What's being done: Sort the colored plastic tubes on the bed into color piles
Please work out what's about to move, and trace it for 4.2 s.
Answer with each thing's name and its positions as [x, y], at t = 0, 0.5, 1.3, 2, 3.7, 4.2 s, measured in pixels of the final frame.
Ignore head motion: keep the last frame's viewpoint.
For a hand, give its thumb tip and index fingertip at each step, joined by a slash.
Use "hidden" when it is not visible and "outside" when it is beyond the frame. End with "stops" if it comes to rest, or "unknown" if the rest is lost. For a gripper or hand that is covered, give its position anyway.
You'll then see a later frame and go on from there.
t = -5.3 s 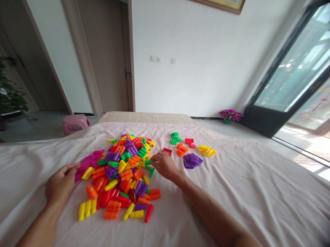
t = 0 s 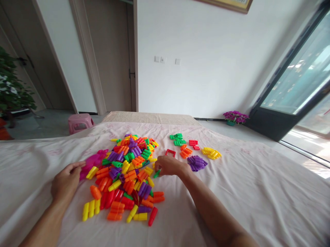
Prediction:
single green tube: [157, 174] [172, 146] hidden hidden hidden hidden
yellow double tube: [156, 166] [156, 166] [157, 165] [175, 144] [207, 151] [207, 151]
right hand: [159, 177]/[156, 172] [174, 150]/[173, 149] [160, 164]/[158, 159] [175, 145]/[175, 144] [171, 156]/[168, 155] [148, 178]/[143, 171]

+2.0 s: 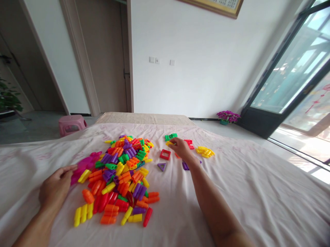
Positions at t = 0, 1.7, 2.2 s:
yellow double tube: [169, 143] [200, 149] [200, 149]
right hand: [170, 145]/[169, 144] [166, 156]/[163, 155] [143, 178]/[138, 172]

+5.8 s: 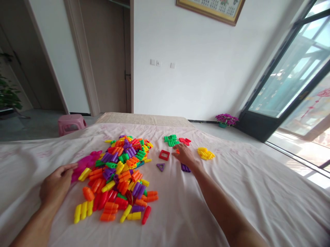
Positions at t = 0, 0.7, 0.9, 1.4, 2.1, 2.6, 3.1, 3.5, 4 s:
single yellow tube: [148, 161] [148, 161] [152, 156] [200, 147] [190, 148] stops
orange double tube: [152, 196] [152, 196] [152, 196] [152, 196] [152, 196] [152, 196] [157, 172] [158, 175] [160, 174]
single red tube: [146, 215] [146, 215] [146, 215] [146, 215] [146, 215] [146, 214] [147, 197] [147, 186] [148, 175]
left hand: [73, 168]/[74, 167] [72, 168]/[74, 167] [73, 168]/[74, 167] [73, 168]/[75, 167] [73, 169]/[74, 166] [143, 209]/[149, 196] [152, 173]/[153, 168] [128, 151]/[131, 144] [74, 167]/[73, 167]
right hand: [173, 153]/[173, 149] [148, 164]/[148, 161] [153, 157]/[154, 156] [202, 148]/[202, 148] [148, 167]/[146, 165] [150, 171]/[148, 173] [156, 160]/[153, 158] [155, 166]/[155, 166] [158, 181]/[159, 174]

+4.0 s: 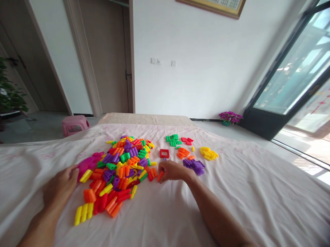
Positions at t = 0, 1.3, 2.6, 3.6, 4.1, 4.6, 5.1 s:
orange double tube: [161, 176] [189, 154] hidden [188, 153] stops
single yellow tube: [153, 164] [153, 164] [153, 164] [191, 146] [193, 147] stops
orange double tube: [154, 172] [154, 172] [154, 172] [154, 172] [154, 172] [158, 167] [180, 150]
right hand: [160, 183]/[161, 175] [189, 159]/[191, 162] unknown

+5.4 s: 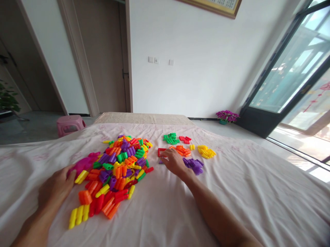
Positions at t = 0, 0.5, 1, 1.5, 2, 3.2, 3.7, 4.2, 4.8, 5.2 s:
single red tube: [150, 170] [149, 169] [184, 140] stops
green triple tube: hidden hidden hidden hidden hidden [148, 172] [140, 168] [131, 171] [136, 176] [136, 176]
single orange tube: hidden hidden hidden hidden hidden hidden [148, 165] [148, 162] [207, 145] [210, 151]
left hand: [75, 169]/[73, 166] [74, 169]/[73, 167] [74, 168]/[73, 167] [75, 169]/[73, 167] [74, 169]/[73, 167] [74, 169]/[71, 165] [122, 169]/[125, 162] [131, 171]/[132, 168] [72, 164]/[76, 163] unknown
right hand: [162, 159]/[160, 157] [150, 171]/[149, 168] [185, 143]/[183, 141] [180, 147]/[177, 144] [147, 173]/[143, 169] [155, 173]/[154, 168] [147, 168]/[150, 166] [148, 165]/[150, 162] [209, 145]/[208, 143] [216, 149]/[215, 145]

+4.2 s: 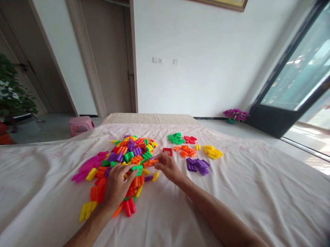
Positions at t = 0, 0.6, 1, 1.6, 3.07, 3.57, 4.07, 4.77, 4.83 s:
green triple tube: [137, 170] [142, 175] stops
single orange tube: [153, 162] [214, 145] [216, 152] [208, 144] hidden hidden hidden hidden hidden
orange triple tube: hidden [151, 194] [151, 194] [151, 194] [180, 149] [182, 147] stops
purple double tube: [154, 161] [154, 161] [154, 161] [154, 161] [154, 161] [154, 161] [153, 162] [181, 156] [185, 157]
left hand: [137, 170]/[138, 167] [83, 162]/[86, 161] unknown
right hand: [153, 165]/[156, 162] [216, 146]/[215, 144] [223, 150]/[222, 145] [208, 145]/[208, 143] [180, 152]/[179, 149] [180, 151]/[179, 152] [156, 166]/[151, 157] [182, 151]/[180, 156] [186, 153]/[186, 158]

